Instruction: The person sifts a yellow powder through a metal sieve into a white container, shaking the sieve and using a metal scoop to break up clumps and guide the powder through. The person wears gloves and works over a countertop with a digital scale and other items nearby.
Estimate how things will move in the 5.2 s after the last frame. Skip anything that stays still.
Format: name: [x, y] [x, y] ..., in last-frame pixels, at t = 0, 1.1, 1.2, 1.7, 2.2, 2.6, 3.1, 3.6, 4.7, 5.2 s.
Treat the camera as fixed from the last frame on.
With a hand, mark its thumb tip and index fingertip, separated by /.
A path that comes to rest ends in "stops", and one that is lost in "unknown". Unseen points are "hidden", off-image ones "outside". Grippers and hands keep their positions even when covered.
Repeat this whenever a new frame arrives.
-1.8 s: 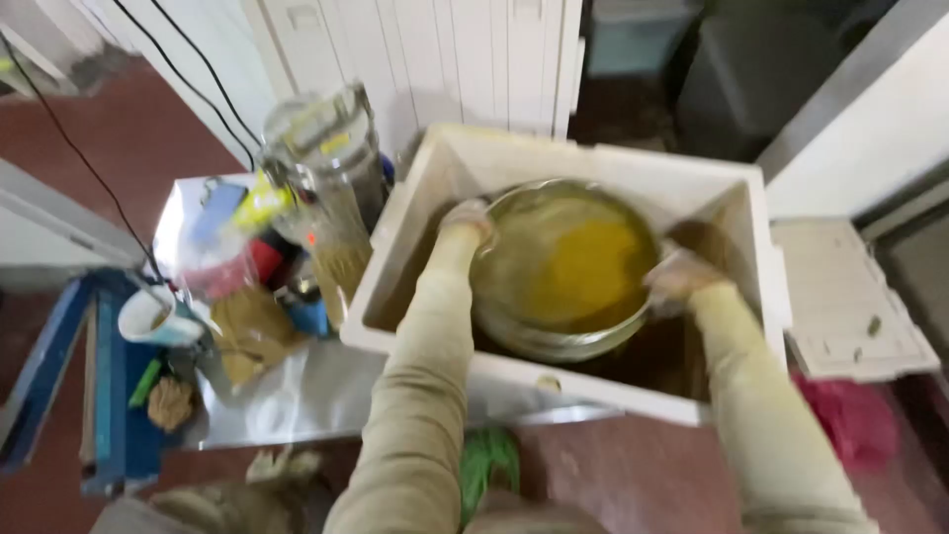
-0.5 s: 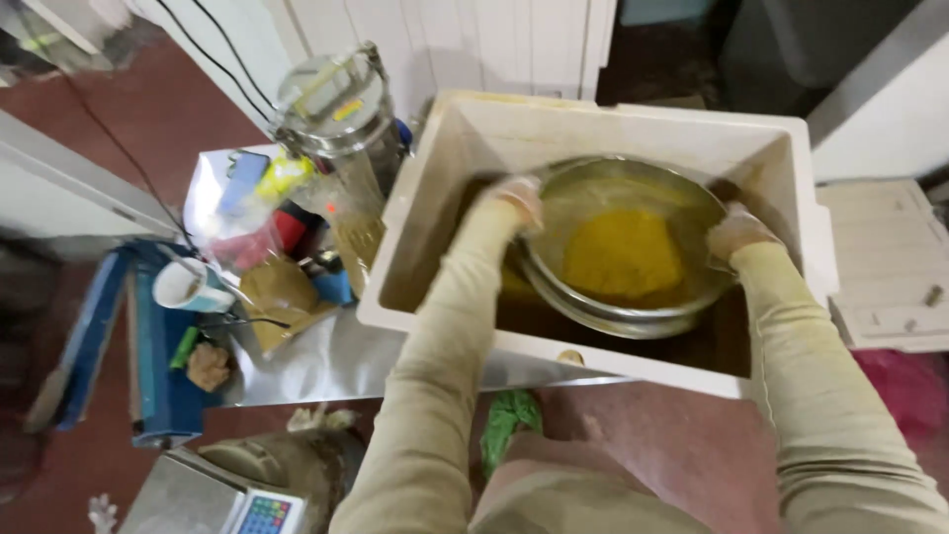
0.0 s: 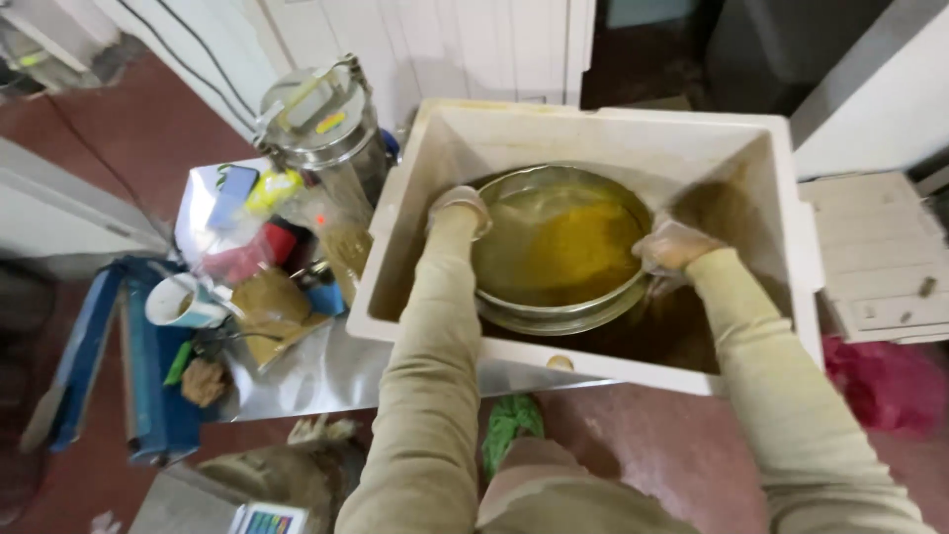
round metal sieve: [560, 249] [562, 232] [595, 237] [611, 242] [557, 226] [562, 222] [588, 243] [612, 247] [580, 239] [602, 235]
left hand: [506, 218]/[501, 208] [495, 206]/[483, 199] [517, 208]/[508, 198] [523, 211]/[514, 202] [478, 176]/[464, 179] [486, 184]/[481, 180] [513, 210]/[503, 195] [527, 221]/[514, 189] [505, 214]/[496, 197] [517, 221]/[504, 200]
right hand: [630, 252]/[643, 251] [645, 247]/[638, 244] [647, 234]/[646, 220] [656, 236]/[663, 228] [658, 222]/[671, 217] [625, 224]/[647, 195] [662, 208]/[674, 189] [676, 239]/[697, 233] [644, 226]/[668, 202] [675, 213]/[689, 206]

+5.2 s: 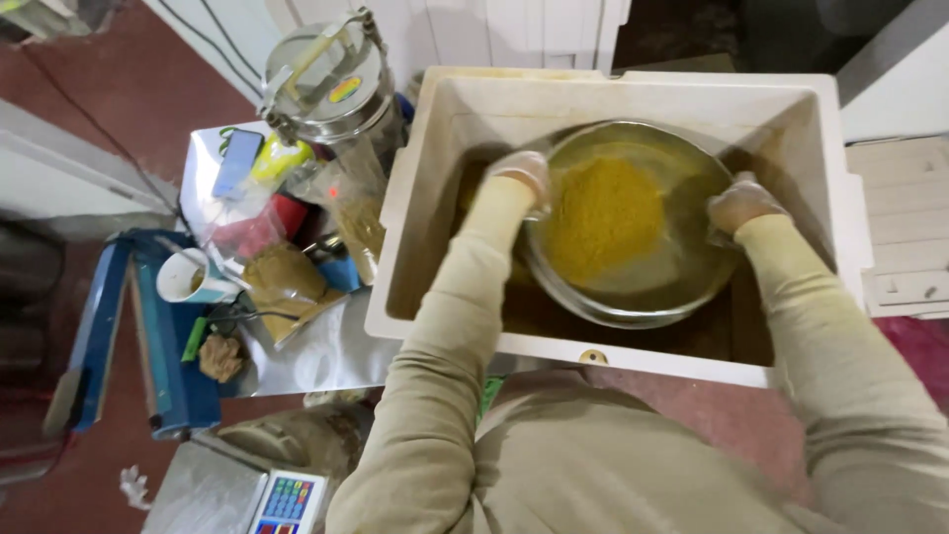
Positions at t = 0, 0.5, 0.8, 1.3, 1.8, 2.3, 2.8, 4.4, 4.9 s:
round metal sieve: [630, 224] [611, 231] [616, 231] [633, 241] [627, 239] [625, 240] [615, 240] [636, 192] [609, 214]
left hand: [539, 207]/[526, 183] [534, 192]/[534, 183] [545, 195]/[544, 186] [561, 210]/[561, 197] [551, 219]/[551, 200] [554, 204]/[555, 195] [548, 198]/[551, 192] [523, 176]/[522, 135] [524, 197]/[515, 178]
right hand: [712, 202]/[728, 193] [674, 229]/[706, 216] [661, 196]/[689, 178] [585, 251]/[592, 222] [615, 239]/[591, 210] [588, 235]/[577, 207] [663, 235]/[666, 227] [725, 159]/[726, 187] [681, 212]/[707, 233]

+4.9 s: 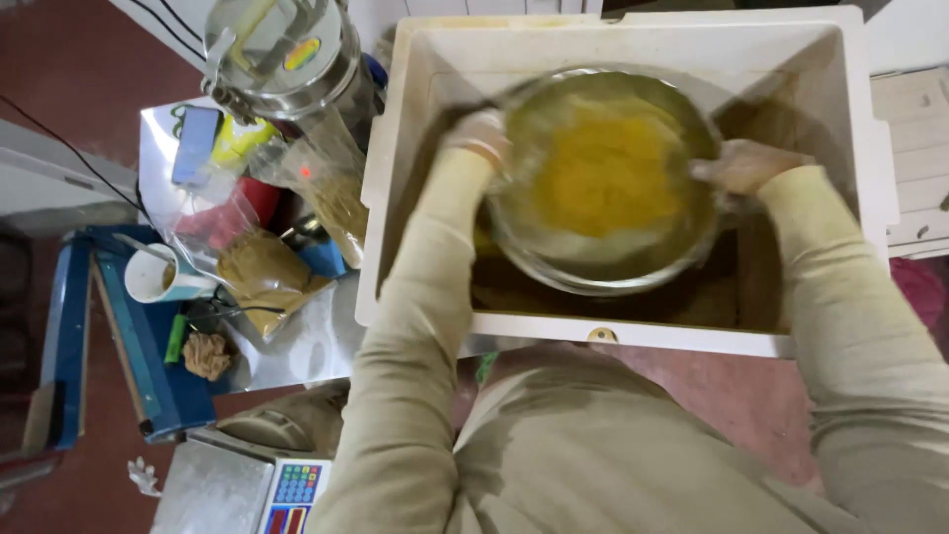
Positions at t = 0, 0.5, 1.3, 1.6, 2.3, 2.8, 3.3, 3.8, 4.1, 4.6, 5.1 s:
round metal sieve: [605, 181] [556, 192] [552, 185] [599, 182] [636, 184] [617, 176] [557, 180] [555, 196] [594, 188] [553, 199] [577, 189]
left hand: [511, 168]/[500, 148] [547, 180]/[538, 170] [514, 182]/[504, 154] [520, 182]/[513, 158] [516, 175]/[511, 152] [471, 134]/[454, 114] [482, 165]/[465, 122] [474, 161]/[463, 133] [493, 144]/[486, 141] [497, 144]/[484, 141] [486, 150]/[473, 149]
right hand: [682, 173]/[710, 193] [649, 177]/[673, 193] [651, 183]/[662, 188] [682, 166]/[692, 163] [717, 158]/[717, 132] [703, 167]/[724, 166] [656, 179]/[680, 199] [649, 189]/[678, 208] [696, 153]/[714, 169] [636, 185]/[638, 172] [664, 173]/[681, 150]

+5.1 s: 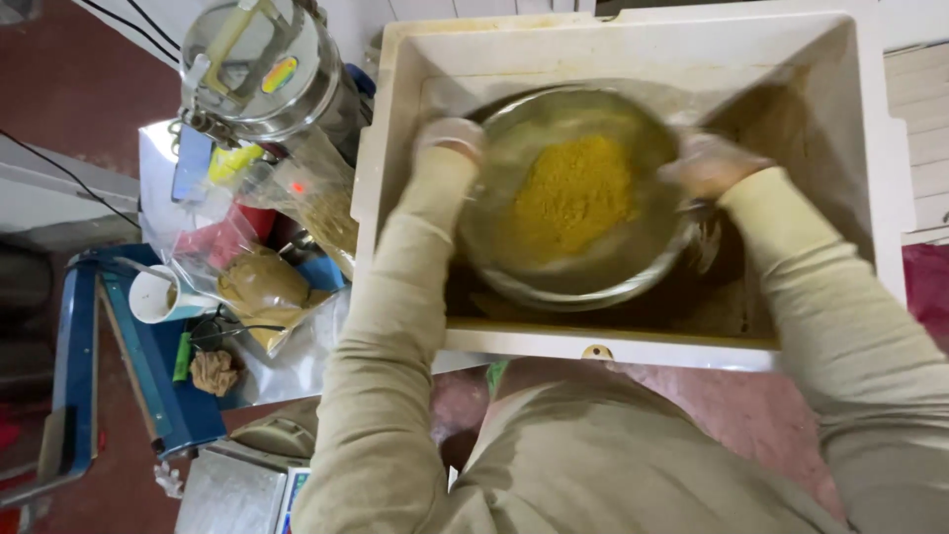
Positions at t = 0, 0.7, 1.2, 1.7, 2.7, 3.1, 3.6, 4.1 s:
round metal sieve: [575, 196] [573, 208] [573, 191] [620, 205] [567, 194] [569, 210] [549, 209] [599, 194]
left hand: [479, 160]/[467, 158] [501, 160]/[483, 152] [474, 143]/[466, 139] [506, 165]/[498, 169] [479, 144]/[467, 140] [487, 158]/[479, 148] [465, 157]/[450, 131] [487, 135]/[490, 143]
right hand: [664, 177]/[683, 151] [658, 183]/[671, 145] [656, 177]/[680, 156] [696, 176]/[706, 159] [715, 153]/[721, 129] [669, 191]/[690, 147] [648, 187]/[667, 188] [686, 167]/[713, 170]

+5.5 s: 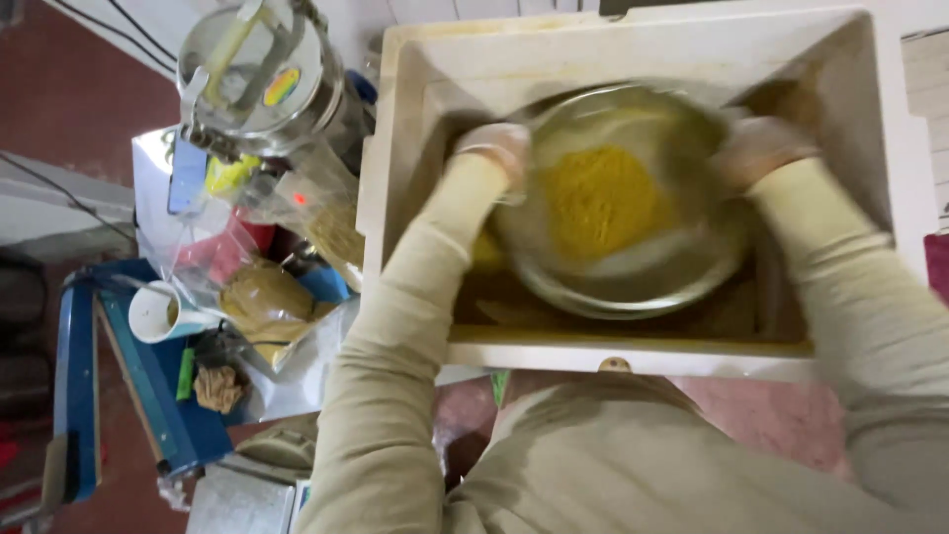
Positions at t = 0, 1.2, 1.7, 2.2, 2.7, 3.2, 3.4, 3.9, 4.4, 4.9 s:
round metal sieve: [623, 200] [600, 207] [588, 202] [593, 204] [585, 204] [592, 210] [600, 212] [590, 216] [598, 223] [601, 224]
left hand: [515, 154]/[513, 150] [522, 161]/[526, 136] [506, 200]/[516, 143] [509, 188]/[516, 151] [515, 146]/[516, 149] [525, 143]/[526, 144] [532, 140]/[530, 142] [524, 150]/[526, 147] stops
right hand: [711, 163]/[735, 136] [541, 199]/[558, 146] [594, 182]/[568, 171] [586, 194]/[564, 164] [595, 206]/[567, 169] [591, 163]/[583, 138] [559, 236]/[546, 187] [554, 194]/[550, 175] [553, 245]/[533, 226] [532, 264]/[529, 233]

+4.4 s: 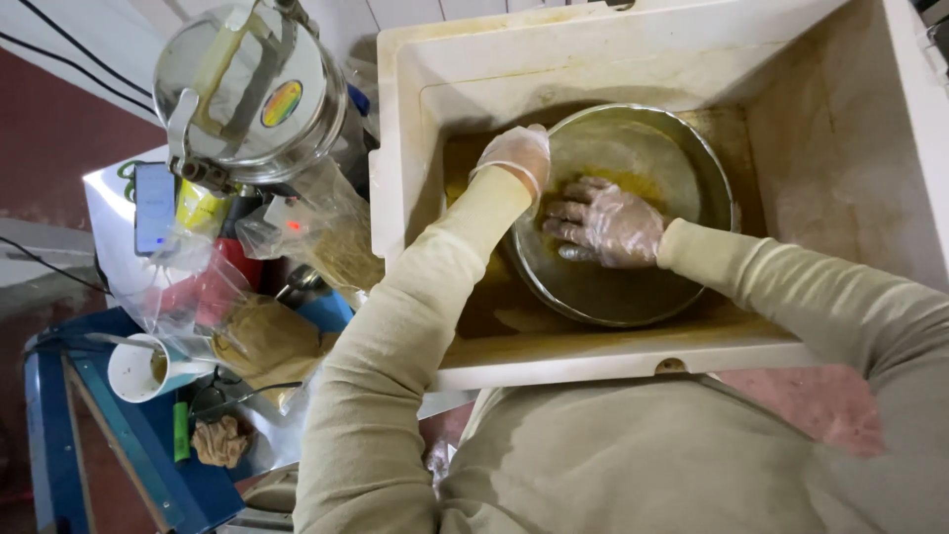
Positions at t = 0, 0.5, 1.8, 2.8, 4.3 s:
right hand: [578, 243]/[553, 225] [561, 266]/[553, 234] [585, 176]/[581, 154] [580, 257]/[565, 240] [692, 195]/[736, 164]

